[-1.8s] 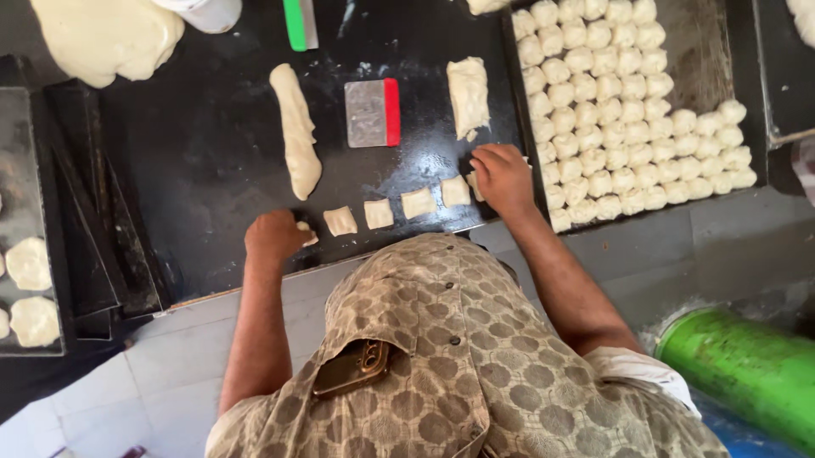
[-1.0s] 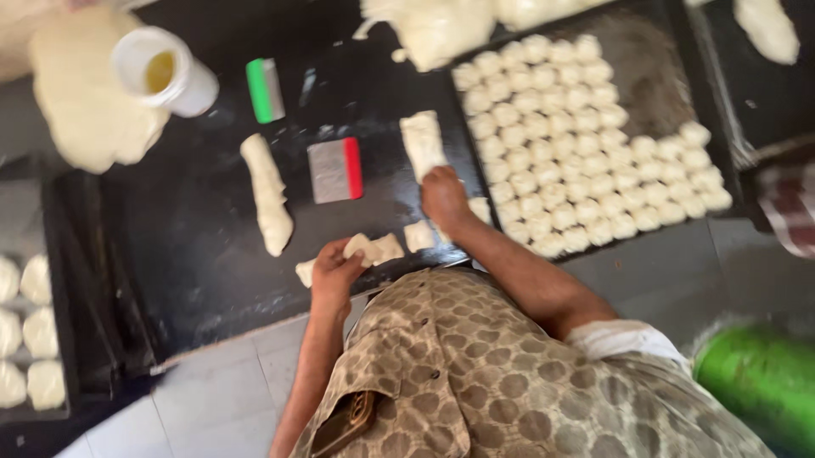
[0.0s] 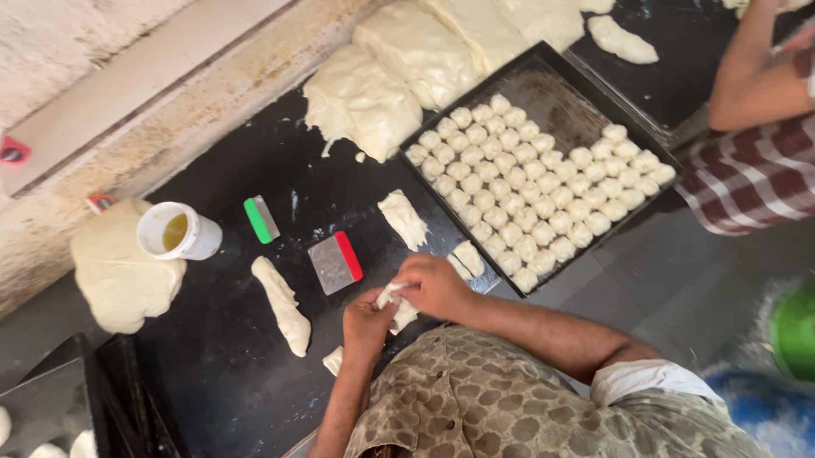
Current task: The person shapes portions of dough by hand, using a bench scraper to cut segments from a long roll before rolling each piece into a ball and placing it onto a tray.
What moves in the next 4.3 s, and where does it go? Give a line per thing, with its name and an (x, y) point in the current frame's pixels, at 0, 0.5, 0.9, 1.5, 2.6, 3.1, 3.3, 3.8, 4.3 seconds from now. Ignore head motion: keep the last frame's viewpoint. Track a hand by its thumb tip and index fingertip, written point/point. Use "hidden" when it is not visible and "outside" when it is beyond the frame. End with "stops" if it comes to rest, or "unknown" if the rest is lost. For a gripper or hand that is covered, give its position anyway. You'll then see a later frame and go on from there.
small dough piece: (388, 295) (390, 299) (393, 310) (388, 294) (540, 183) (622, 92) (512, 214) stops
small dough piece: (335, 361) (335, 361) (335, 361) (335, 361) (335, 361) (335, 361) (342, 321) (337, 322) (359, 314)
left hand: (398, 303)/(396, 291) (403, 306)/(397, 287) (403, 313)/(392, 297) (395, 308)/(374, 272) (365, 304)/(366, 294) (366, 300)/(367, 293) (340, 315)/(327, 313) (357, 323)/(343, 319) (370, 315)/(364, 304)
right hand: (397, 295)/(396, 282) (399, 286)/(387, 282) (396, 307)/(400, 297) (401, 273)/(410, 273) (516, 192)/(525, 173) (622, 102)/(622, 101) (631, 114)/(633, 118) (422, 248)/(418, 236) (424, 240)/(420, 237)

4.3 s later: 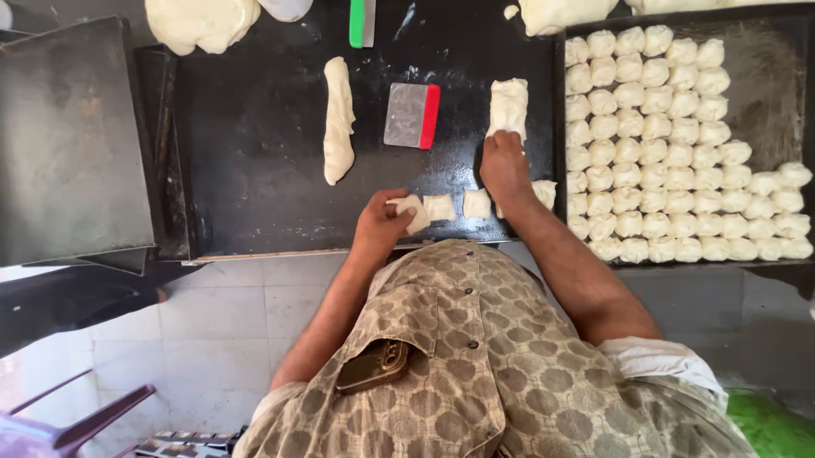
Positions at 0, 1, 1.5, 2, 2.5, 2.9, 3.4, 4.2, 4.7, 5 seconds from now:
small dough piece: (410, 211) (431, 205) (441, 205) (445, 208) (433, 198) (437, 199) (558, 168) outside (782, 94) (782, 94)
small dough piece: hidden hidden hidden hidden hidden hidden (421, 218) (413, 215) (423, 193) (438, 193)
left hand: (413, 213)/(407, 199) (438, 207)/(432, 180) (446, 207)/(449, 187) (451, 212)/(445, 194) (439, 199)/(442, 188) (428, 211)/(441, 201) (428, 227)/(413, 206) (409, 213)/(411, 194) (427, 194)/(423, 177) (438, 193)/(436, 179)
right hand: (492, 152)/(489, 147) (443, 193)/(444, 182) (456, 194)/(458, 174) (458, 199)/(456, 192) (436, 229)/(439, 211) (439, 209)/(434, 182) (560, 174)/(575, 155) outside (609, 129)/(607, 127) (513, 132)/(517, 117)

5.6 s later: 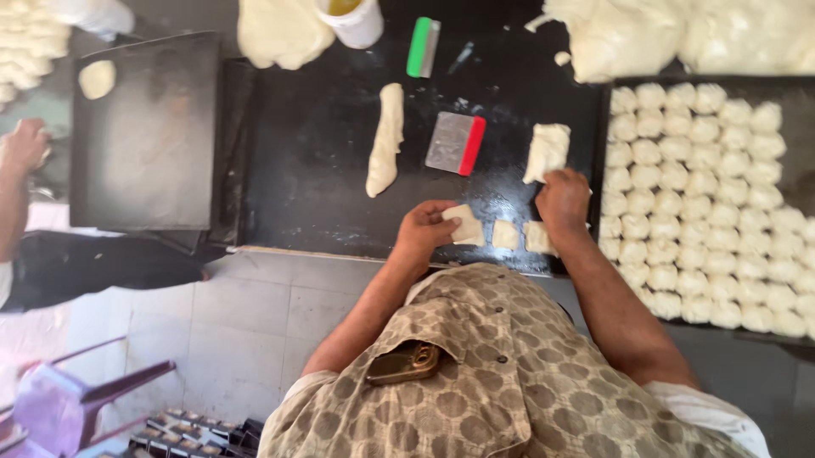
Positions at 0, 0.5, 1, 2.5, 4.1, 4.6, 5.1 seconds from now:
small dough piece: (458, 219) (480, 212) (504, 204) (510, 186) hidden outside outside
small dough piece: (470, 234) (470, 234) (470, 234) (470, 234) (470, 234) (476, 217) (476, 201)
left hand: (455, 220)/(454, 206) (465, 223)/(463, 209) (479, 220)/(482, 207) (463, 235)/(460, 196) (454, 211)/(456, 205) (476, 225)/(466, 209) (473, 206)/(472, 190)
right hand: (547, 185)/(545, 178) (488, 227)/(485, 215) (473, 238)/(475, 226) (532, 204)/(539, 201) unknown

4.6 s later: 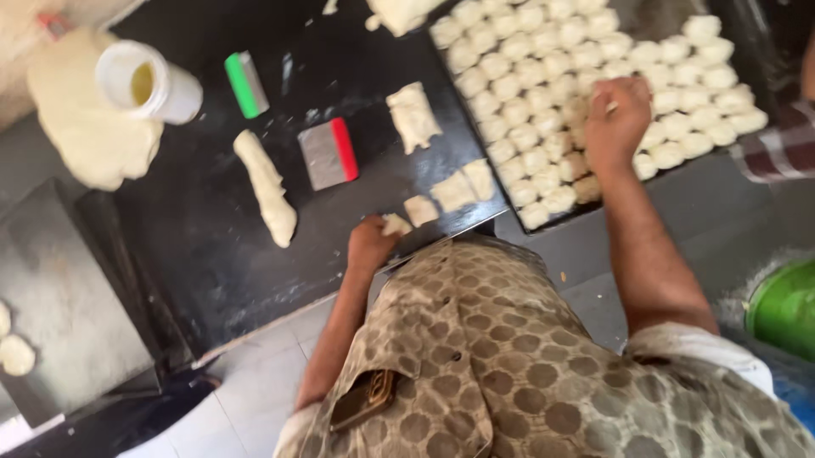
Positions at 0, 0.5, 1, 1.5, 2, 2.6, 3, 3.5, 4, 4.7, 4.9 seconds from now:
small dough piece: (395, 225) (371, 219) (379, 220) (387, 224) (380, 212) (384, 214) (376, 199) (656, 28) (641, 38) stops
small dough piece: (420, 210) (420, 210) (420, 210) (420, 210) (420, 210) (420, 210) (420, 210) (420, 210) (420, 210) (412, 216) (387, 195)
left hand: (398, 233)/(383, 222) (367, 227)/(362, 211) (374, 225)/(369, 210) (380, 229)/(378, 207) (378, 220)/(381, 200) (382, 216)/(385, 200) (370, 218)/(374, 204) (355, 207)/(355, 200) (370, 196)/(368, 187) (402, 216)/(397, 198) (383, 201)/(379, 189)
right hand: (606, 89)/(601, 87) (417, 159)/(418, 148) (450, 172)/(447, 166) (387, 221)/(382, 202) (378, 232)/(371, 224) (379, 227)/(375, 215) (383, 212)/(371, 190) (656, 42)/(679, 25) outside (416, 208)/(414, 197) (423, 158)/(421, 147)

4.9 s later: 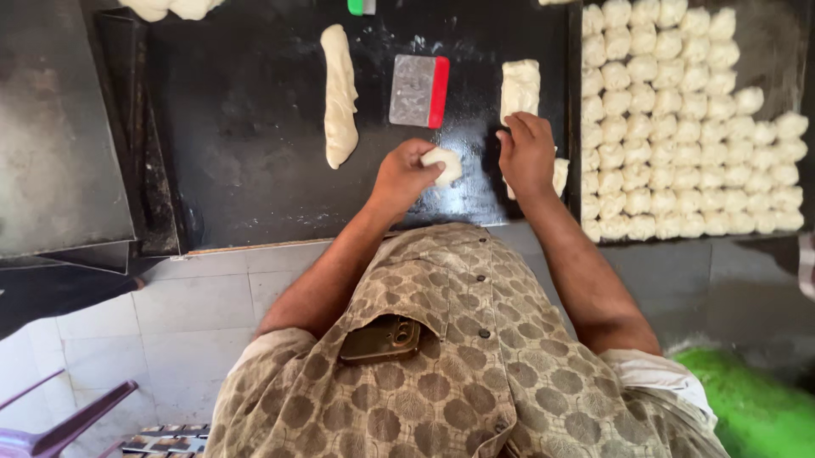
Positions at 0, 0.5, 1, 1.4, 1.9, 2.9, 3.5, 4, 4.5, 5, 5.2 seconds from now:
small dough piece: (442, 164) (437, 170) (458, 165) (458, 174) (456, 162) (463, 165) (465, 152) (725, 77) (806, 64) stops
small dough piece: (520, 179) (520, 179) (520, 179) (520, 179) (520, 179) (520, 179) (520, 179) (520, 179) (520, 179) (513, 158) (485, 184)
left hand: (445, 169)/(441, 155) (439, 168)/(430, 154) (451, 165)/(449, 150) (462, 172)/(464, 154) (475, 172)/(471, 148) (457, 180)/(465, 141) (449, 161)/(462, 137) (408, 135)/(411, 128) (443, 131)/(445, 126) (454, 156)/(455, 143) (466, 180)/(468, 153)
right hand: (498, 137)/(502, 126) (498, 135)/(498, 135) (480, 165)/(478, 149) (469, 174)/(473, 164) (479, 163)/(471, 151) (485, 156)/(491, 152) (473, 166)/(486, 136) (726, 83)/(768, 65) outside (520, 163)/(523, 155) (502, 174)/(501, 165)

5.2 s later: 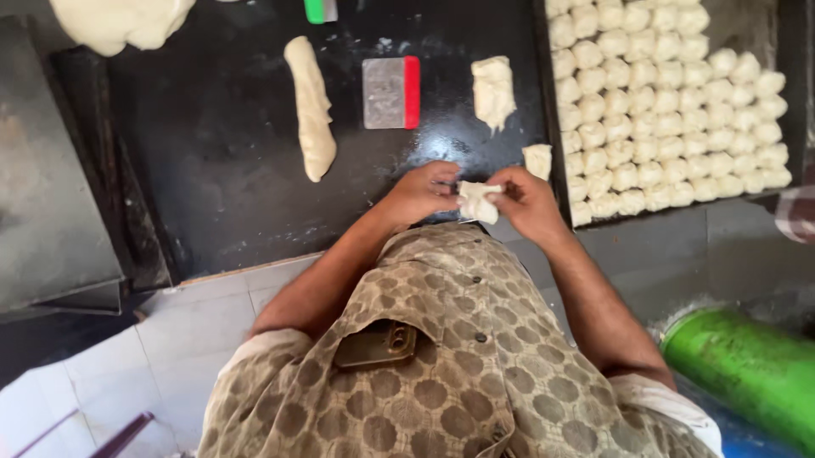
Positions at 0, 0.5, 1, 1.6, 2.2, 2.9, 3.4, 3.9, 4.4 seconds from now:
small dough piece: (478, 201) (471, 173) (489, 167) (448, 166) (470, 176) (603, 119) (806, 24) hidden hidden
small dough piece: (537, 162) (537, 162) (537, 162) (537, 162) (537, 162) (537, 162) (537, 162) (497, 161) (449, 161)
left hand: (459, 198)/(460, 172) (469, 180)/(473, 163) (488, 179)/(480, 135) (461, 176)/(453, 163) (468, 178)/(467, 154) (434, 150)/(439, 139) (425, 139)/(426, 133) (445, 142)/(446, 132) (435, 160)/(447, 160)
right hand: (494, 191)/(492, 183) (478, 198)/(482, 179) (498, 173)/(500, 157) (562, 227)/(550, 226) (477, 183)/(481, 169) (598, 132)/(627, 103) outside (550, 144)/(544, 121) (468, 204)/(464, 190)

